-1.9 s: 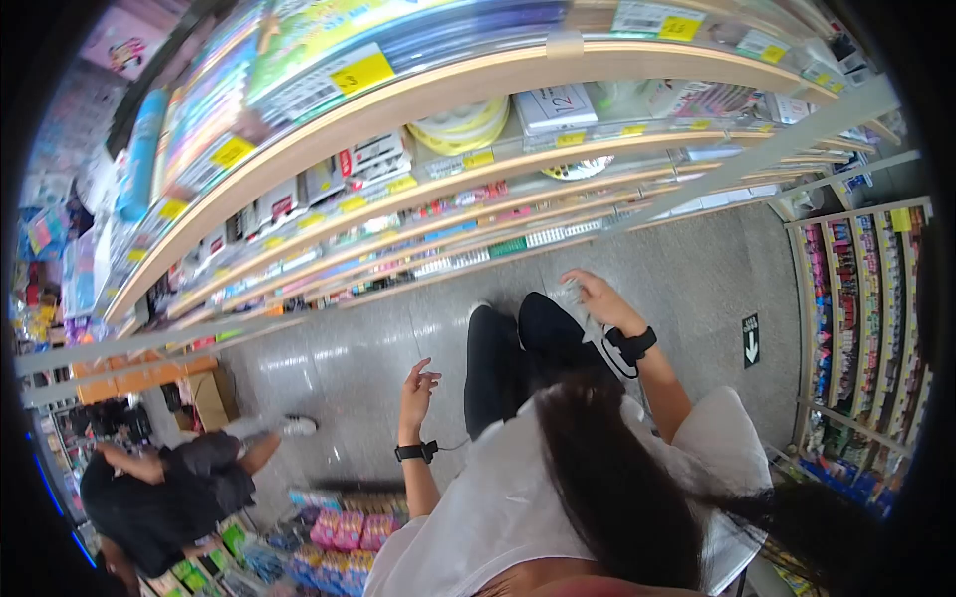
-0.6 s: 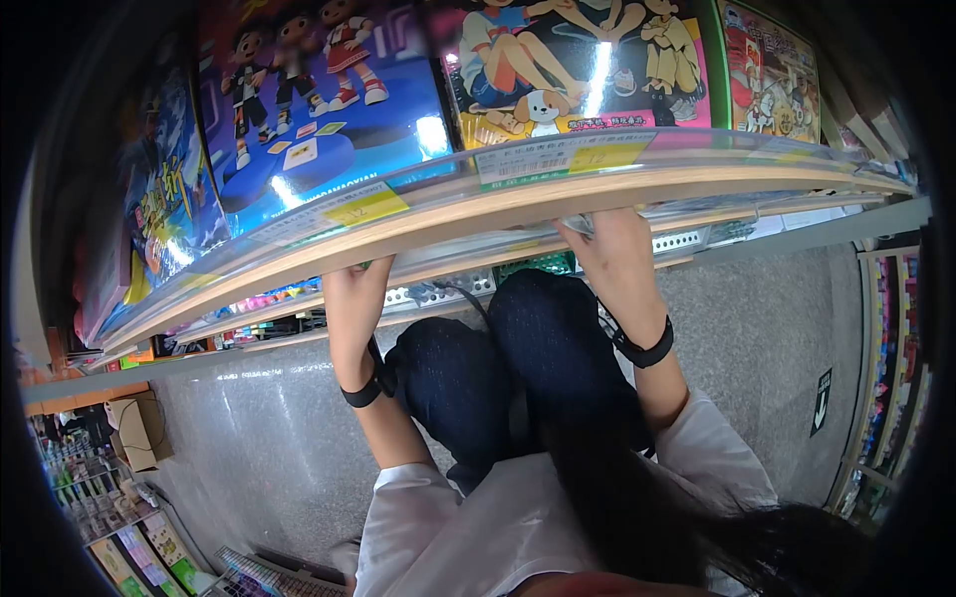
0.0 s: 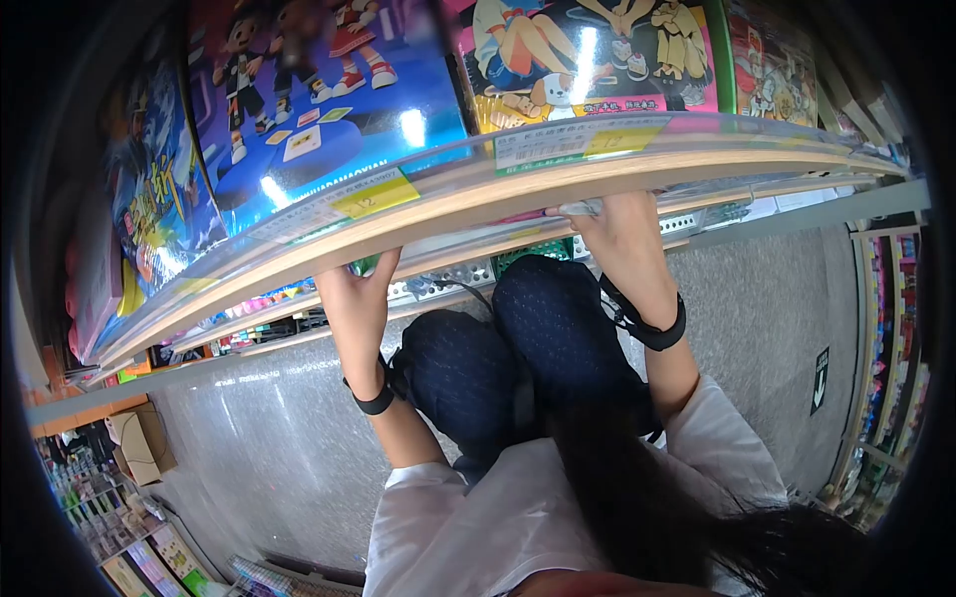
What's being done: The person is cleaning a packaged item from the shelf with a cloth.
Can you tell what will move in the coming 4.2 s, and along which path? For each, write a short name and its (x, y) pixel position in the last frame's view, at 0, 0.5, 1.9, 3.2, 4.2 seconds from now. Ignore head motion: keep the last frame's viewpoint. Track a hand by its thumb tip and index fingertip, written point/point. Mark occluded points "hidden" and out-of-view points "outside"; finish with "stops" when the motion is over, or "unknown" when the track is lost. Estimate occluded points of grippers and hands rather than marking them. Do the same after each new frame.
clear pack of multicolored modeling clay: hidden (497, 253) (517, 309) (592, 333) (718, 447)
gray-white cleaning cloth: (581, 209) (617, 267) (625, 320) (740, 313) (817, 445)
left hand: (401, 238)/(359, 216) (411, 292)/(321, 255) (468, 402)/(366, 382) (406, 422)/(372, 352) (702, 439)/(693, 397)
right hand: (580, 207)/(580, 173) (609, 250)/(605, 210) (550, 353)/(521, 315) (730, 312)/(738, 273) (772, 479)/(798, 433)

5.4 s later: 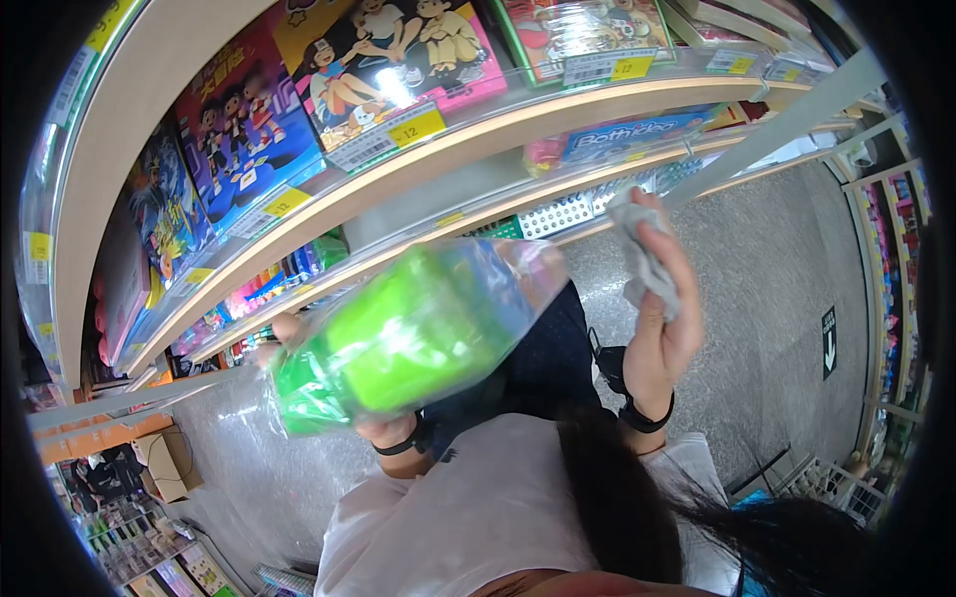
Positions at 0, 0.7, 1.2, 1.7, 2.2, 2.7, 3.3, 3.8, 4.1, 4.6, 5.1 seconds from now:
clear pack of multicolored modeling clay: (418, 331) (480, 357) (474, 316) (497, 315) (475, 313) (475, 342) (489, 372) (483, 327) (478, 321) (477, 311) (492, 309)
gray-white cleaning cloth: (645, 254) (540, 322) (531, 302) (433, 334) (590, 278) (615, 293) (614, 343) (608, 259) (502, 298) (510, 299) (520, 296)
left hand: (357, 384)/(331, 324) (381, 400)/(328, 358) (438, 366)/(369, 310) (416, 313)/(358, 302) (452, 351)/(338, 299) (442, 386)/(353, 335) (410, 401)/(349, 344) (401, 346)/(372, 314) (399, 325)/(380, 294) (396, 309)/(395, 283) (401, 307)/(393, 280)
right hand: (624, 286)/(638, 225) (500, 357)/(497, 292) (529, 307)/(518, 258) (404, 367)/(380, 339) (583, 295)/(569, 253) (628, 293)/(614, 269) (606, 333)/(598, 325) (599, 266)/(603, 244) (500, 315)/(494, 258) (496, 324)/(469, 288) (527, 310)/(503, 288)

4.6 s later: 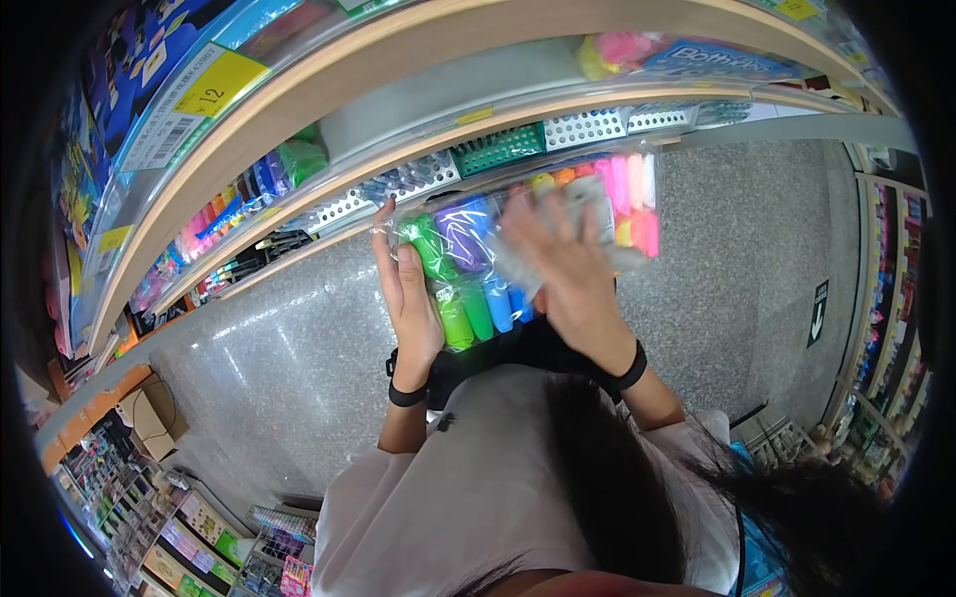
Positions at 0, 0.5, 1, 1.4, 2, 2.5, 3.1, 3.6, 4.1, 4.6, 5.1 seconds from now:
clear pack of multicolored modeling clay: (515, 246) (533, 243) (536, 245) (541, 243) (541, 234) (541, 248) (540, 250) (590, 284) (687, 379) (641, 340) (666, 309)
gray-white cleaning cloth: (565, 236) (583, 234) (625, 206) (591, 233) (499, 312) (589, 273) (703, 224) (758, 229) (760, 284) (783, 310) (813, 312)
left hand: (402, 243)/(396, 202) (409, 240)/(393, 199) (411, 244)/(395, 205) (412, 245)/(397, 203) (403, 231)/(395, 194) (406, 232)/(396, 193) (401, 234)/(389, 194) (417, 326)/(404, 260) (653, 376)/(614, 338) (614, 351)/(472, 440) (664, 342)/(656, 314)
right hand: (541, 265)/(511, 216) (586, 253)/(563, 223) (613, 228)/(597, 182) (589, 246)/(567, 211) (487, 350)/(455, 331) (583, 290)/(561, 267) (696, 235)/(694, 208) (733, 263)/(727, 213) (697, 404)/(773, 295) (762, 379)/(808, 275) (736, 386)/(744, 362)

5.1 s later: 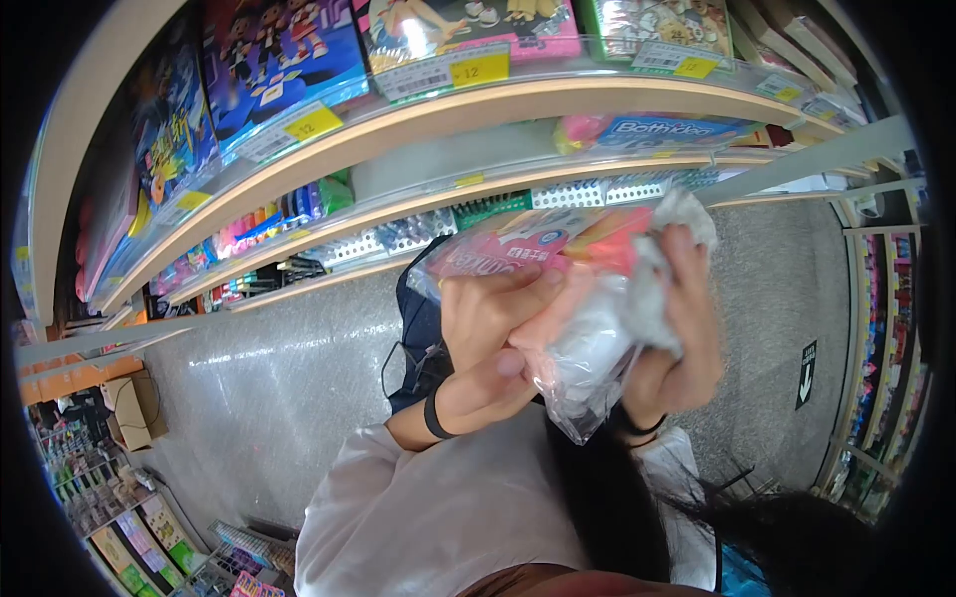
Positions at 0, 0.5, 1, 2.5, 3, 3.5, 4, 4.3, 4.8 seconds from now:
clear pack of multicolored modeling clay: (560, 291) (542, 270) (548, 291) (491, 293) (497, 287) (510, 295) (512, 315) (489, 320) (467, 298)
gray-white cleaning cloth: (660, 269) (669, 281) (697, 340) (550, 284) (488, 308) (578, 296) (624, 269) (605, 279) (597, 225)
left hand: (568, 322)/(546, 287) (528, 287)/(463, 301) (503, 318)/(472, 305) (472, 337)/(407, 262) (450, 312)/(382, 255) (467, 331)/(388, 259) (460, 366)/(451, 334) (422, 386)/(386, 293) (353, 299)/(378, 281)
right hand: (613, 336)/(597, 301) (661, 294)/(653, 257) (728, 379)/(745, 329) (523, 299)/(535, 248) (492, 308)/(476, 277) (585, 297)/(576, 263) (638, 277)/(621, 277) (603, 284)/(601, 268) (593, 240)/(591, 223)

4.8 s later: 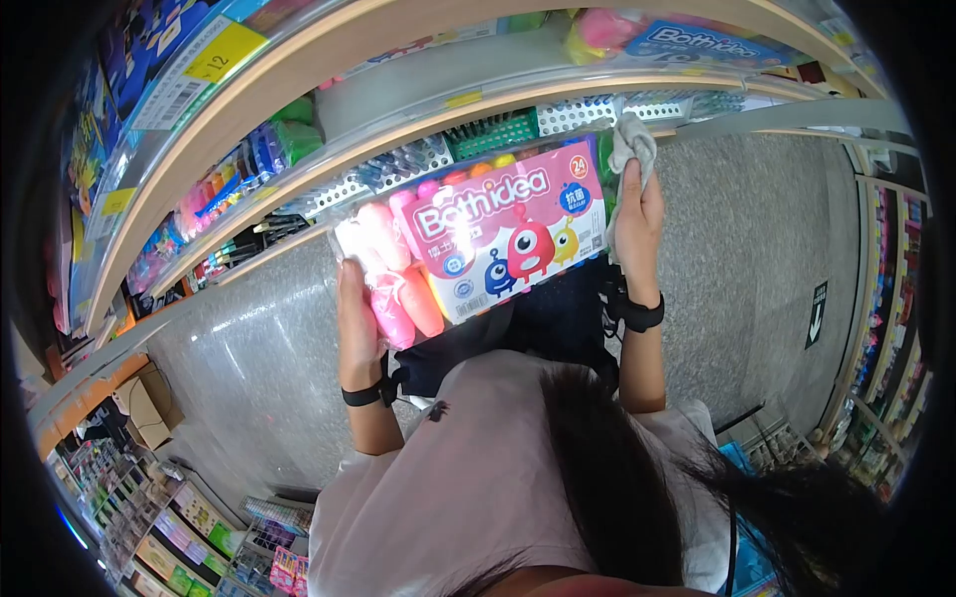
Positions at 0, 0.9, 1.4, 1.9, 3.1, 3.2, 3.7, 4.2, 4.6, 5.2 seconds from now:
clear pack of multicolored modeling clay: (478, 239) (508, 215) (513, 183) (490, 194) (507, 223) (496, 226) (491, 228) (495, 223) stops
gray-white cleaning cloth: (632, 146) (513, 182) (436, 176) (444, 203) (436, 269) (480, 257) (497, 256) (499, 248) (488, 217) (460, 236)
left hand: (337, 257)/(365, 227) (352, 242)/(377, 212) (435, 192)/(447, 159) (388, 187)/(404, 160) (369, 244)/(383, 208) (358, 233)/(374, 192) (350, 234)/(377, 200) (348, 233)/(376, 202) (350, 230)/(380, 202) (352, 237)/(381, 209)
right hand: (629, 164)/(622, 143) (458, 233)/(457, 172) (406, 215)/(425, 163) (405, 260)/(411, 194) (446, 310)/(407, 284) (485, 286)/(454, 254) (496, 279)/(467, 252) (504, 278)/(476, 250) (467, 266)/(455, 222) (446, 280)/(434, 236)

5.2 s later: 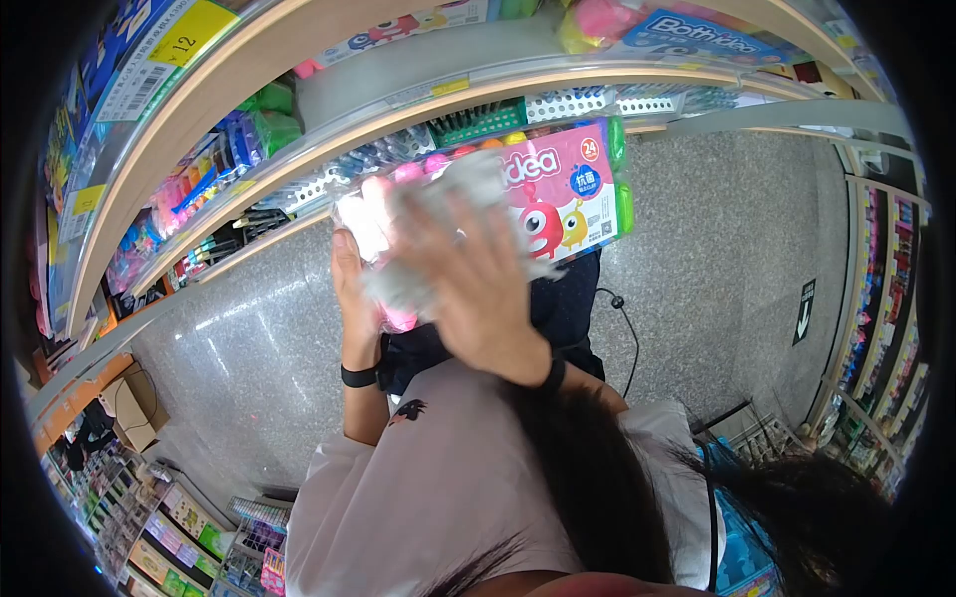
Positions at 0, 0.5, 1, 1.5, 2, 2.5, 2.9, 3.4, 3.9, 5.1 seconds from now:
clear pack of multicolored modeling clay: (485, 219) (479, 225) (476, 229) (480, 221) (482, 240) (502, 234) (520, 237) (522, 232) (523, 259) (485, 249)
gray-white cleaning cloth: (445, 231) (592, 165) (595, 178) (485, 187) (636, 155) (693, 181) (665, 183) (563, 216) (596, 247) (613, 202)
left hand: (331, 233)/(362, 203) (319, 227)/(353, 195) (324, 232)/(349, 196) (328, 234)/(351, 197) (384, 273)/(344, 210) (432, 359)/(342, 221) (484, 297)/(386, 247) (464, 290)/(380, 245) (458, 292)/(405, 269) (396, 262)/(338, 194)
right hand: (430, 278)/(417, 232) (584, 191)/(580, 148) (585, 206)/(596, 164) (480, 233)/(474, 188) (627, 168)/(636, 136) (687, 194)/(704, 165) (668, 201)/(679, 168) (554, 247)/(547, 201) (601, 276)/(577, 236) (604, 217)/(625, 182)

